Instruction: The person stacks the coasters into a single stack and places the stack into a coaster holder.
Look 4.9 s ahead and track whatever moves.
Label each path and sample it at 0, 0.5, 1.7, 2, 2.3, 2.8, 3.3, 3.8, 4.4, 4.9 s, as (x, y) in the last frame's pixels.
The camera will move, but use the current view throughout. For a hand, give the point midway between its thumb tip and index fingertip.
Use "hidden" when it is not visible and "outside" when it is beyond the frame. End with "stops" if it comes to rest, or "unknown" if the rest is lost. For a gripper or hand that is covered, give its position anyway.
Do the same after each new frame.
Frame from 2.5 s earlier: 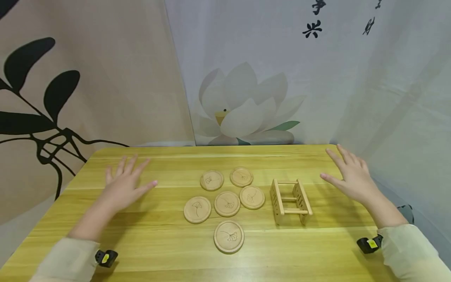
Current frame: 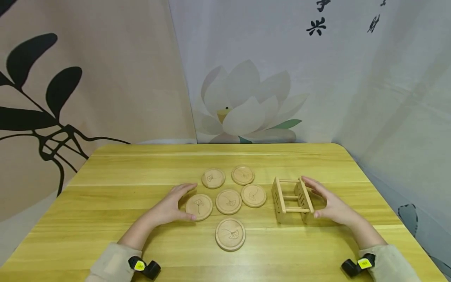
round wooden coaster: (199, 207) (199, 207) (199, 206) (199, 205) (203, 207) (212, 214) (222, 225) (227, 229) (229, 232) (230, 233)
left hand: (193, 200) (195, 205) (196, 206) (197, 205) (201, 207) (210, 214) (219, 224) (224, 230) (226, 233) (227, 234)

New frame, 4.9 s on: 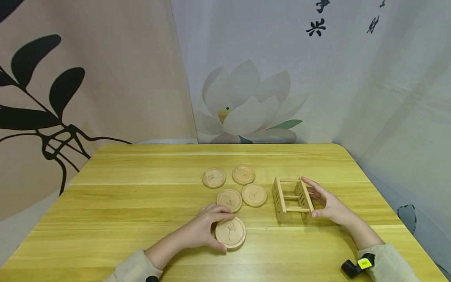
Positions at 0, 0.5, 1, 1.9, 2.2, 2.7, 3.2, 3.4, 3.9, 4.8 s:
left hand: (227, 233) (227, 233) (223, 214) (209, 181) (207, 178) stops

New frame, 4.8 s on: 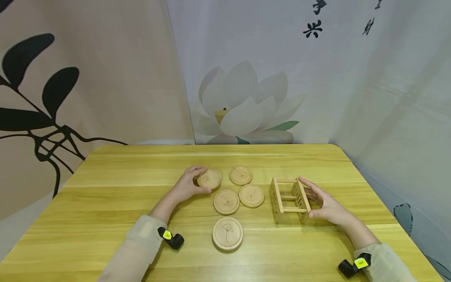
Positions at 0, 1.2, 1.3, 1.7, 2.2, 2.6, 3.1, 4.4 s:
round wooden coaster: (209, 179) (214, 195) (215, 198) (219, 207) (223, 218) (226, 226) (227, 229) (227, 231)
left hand: (205, 178) (210, 196) (211, 198) (215, 208) (218, 218) (222, 226) (223, 230) (223, 233)

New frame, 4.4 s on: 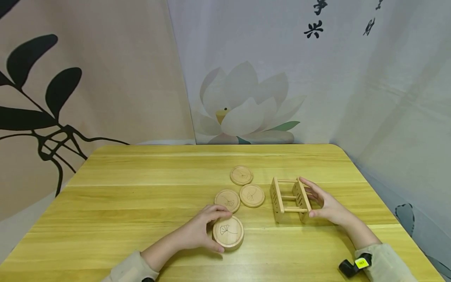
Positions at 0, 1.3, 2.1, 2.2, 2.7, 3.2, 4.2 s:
left hand: (224, 232) (216, 195) (218, 194) (219, 195) (220, 198) stops

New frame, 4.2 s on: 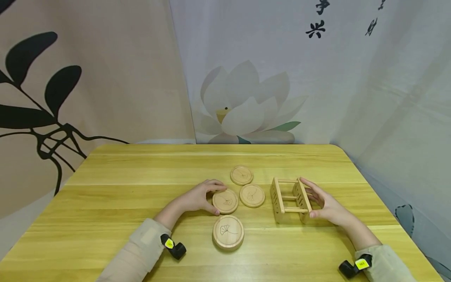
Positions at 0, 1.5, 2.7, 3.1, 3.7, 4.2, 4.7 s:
round wooden coaster: (225, 201) (222, 199) (227, 221) (227, 225) stops
left hand: (220, 200) (217, 198) (220, 220) (221, 225) (221, 227) stops

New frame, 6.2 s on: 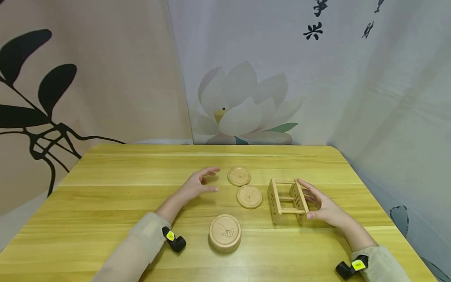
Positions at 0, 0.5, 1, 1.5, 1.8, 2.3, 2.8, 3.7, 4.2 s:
left hand: (215, 178) (222, 175) (229, 174) (232, 175) (233, 176) (235, 176) (234, 176) (230, 175) (226, 177)

